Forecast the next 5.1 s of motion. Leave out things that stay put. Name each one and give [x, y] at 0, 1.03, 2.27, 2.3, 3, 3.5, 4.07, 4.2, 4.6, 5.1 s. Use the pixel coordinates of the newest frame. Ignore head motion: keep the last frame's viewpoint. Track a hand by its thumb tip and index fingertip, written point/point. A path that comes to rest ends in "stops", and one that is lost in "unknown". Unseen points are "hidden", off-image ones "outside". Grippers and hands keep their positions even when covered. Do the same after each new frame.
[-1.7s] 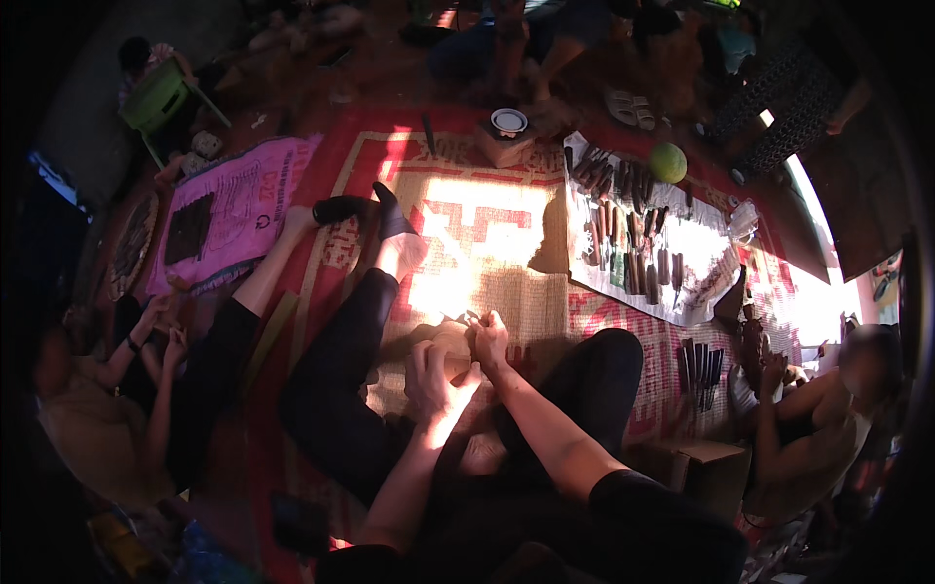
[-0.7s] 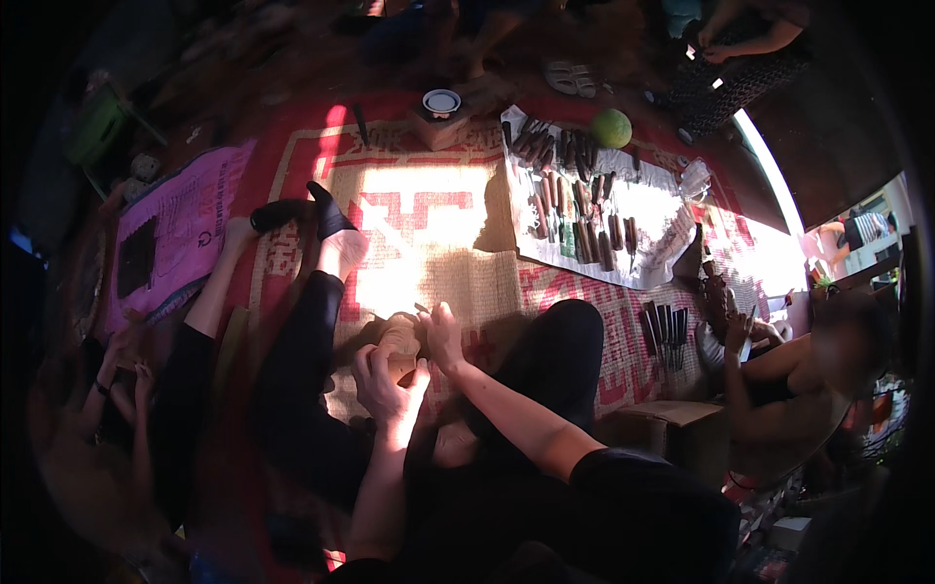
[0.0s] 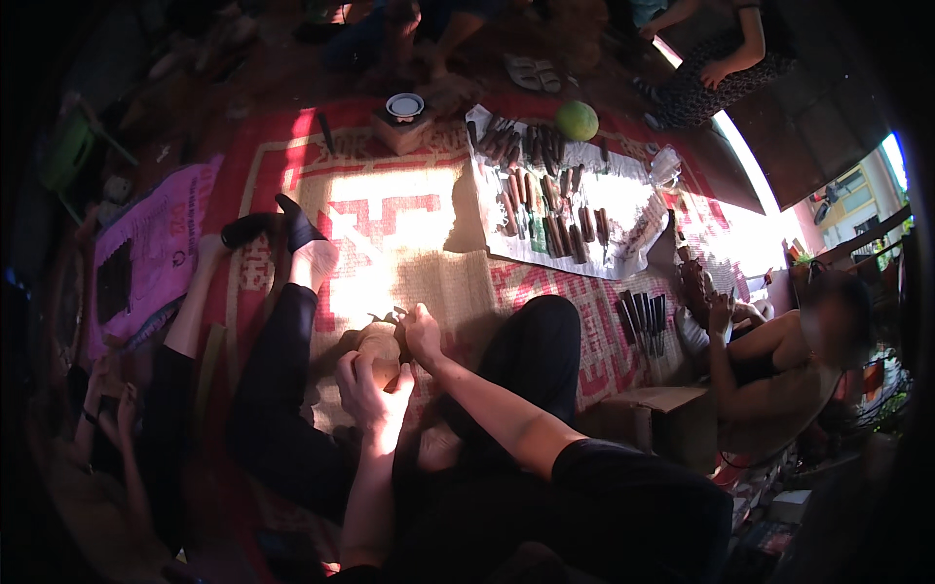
left hand: [398, 367]/[374, 354] [397, 364]/[369, 355] [393, 370]/[367, 358] [393, 369]/[367, 357] [397, 371]/[371, 357] [394, 368]/[367, 356] [393, 365]/[365, 353] [393, 361]/[366, 351] [400, 380]/[381, 325] [414, 377]/[381, 325]
right hand: [400, 313]/[411, 317] [395, 321]/[400, 324] [397, 327]/[398, 326] [393, 330]/[391, 328] [396, 312]/[395, 311] [400, 317]/[400, 317] [397, 327]/[398, 326] [392, 329]/[398, 334] [388, 322]/[396, 326] [386, 332]/[394, 326]

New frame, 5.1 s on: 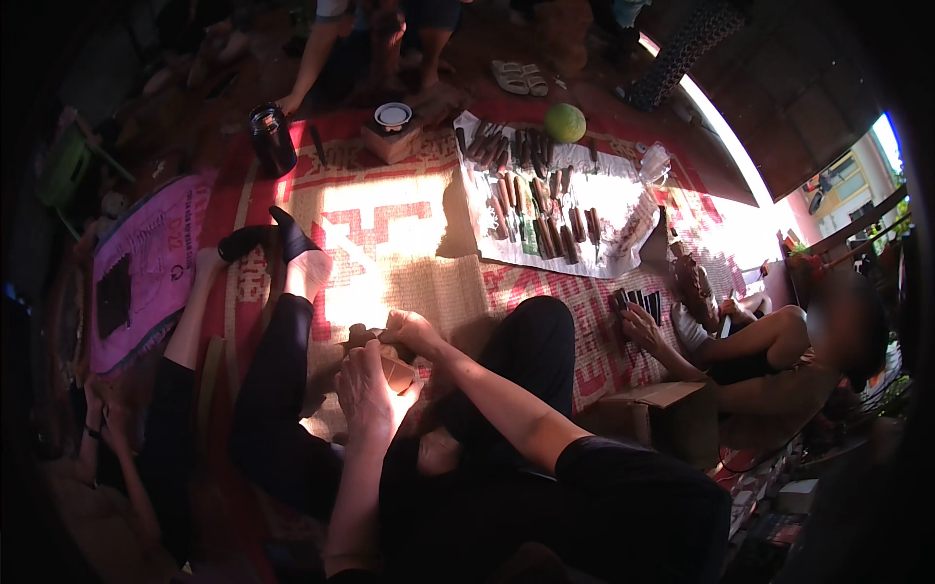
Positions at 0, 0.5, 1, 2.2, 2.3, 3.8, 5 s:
light wooden carving: [386, 368] [385, 372] [389, 360] [398, 353] stops
small carving tool: [386, 328] [383, 328] [380, 328] [410, 308] [413, 302] [422, 305] [409, 319]
left hand: [410, 383]/[375, 332] [410, 379]/[383, 355] [406, 371]/[384, 359] [426, 371]/[412, 360] [427, 373]/[412, 361] [437, 375]/[428, 364] [436, 373]/[425, 361]
right hand: [382, 340]/[390, 334] [373, 343]/[381, 337] [376, 329]/[387, 321] [413, 309]/[423, 309] [416, 306]/[426, 308] [420, 309]/[427, 310] [410, 321]/[420, 320]

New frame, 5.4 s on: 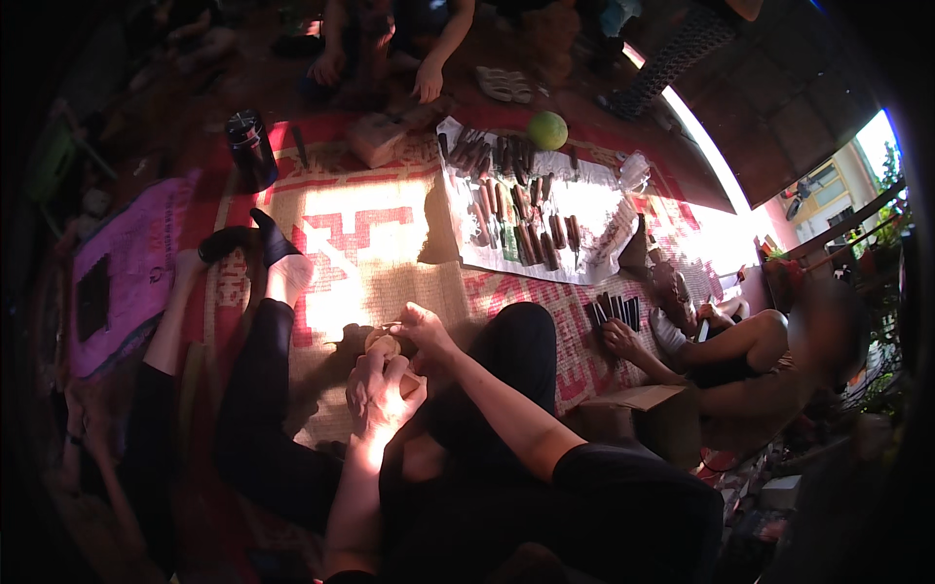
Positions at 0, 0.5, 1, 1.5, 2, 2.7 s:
small carving tool: [390, 324] [390, 324] [393, 326] [400, 323] [400, 320] [410, 304]
left hand: [419, 378]/[404, 369] [423, 380]/[406, 368] [421, 376]/[404, 367] [405, 368]/[388, 360] stops
right hand: [394, 324]/[404, 322] [389, 324]/[401, 321] [392, 326]/[401, 323] [399, 325]/[408, 322] [393, 319]/[403, 316] [405, 308]/[414, 309]

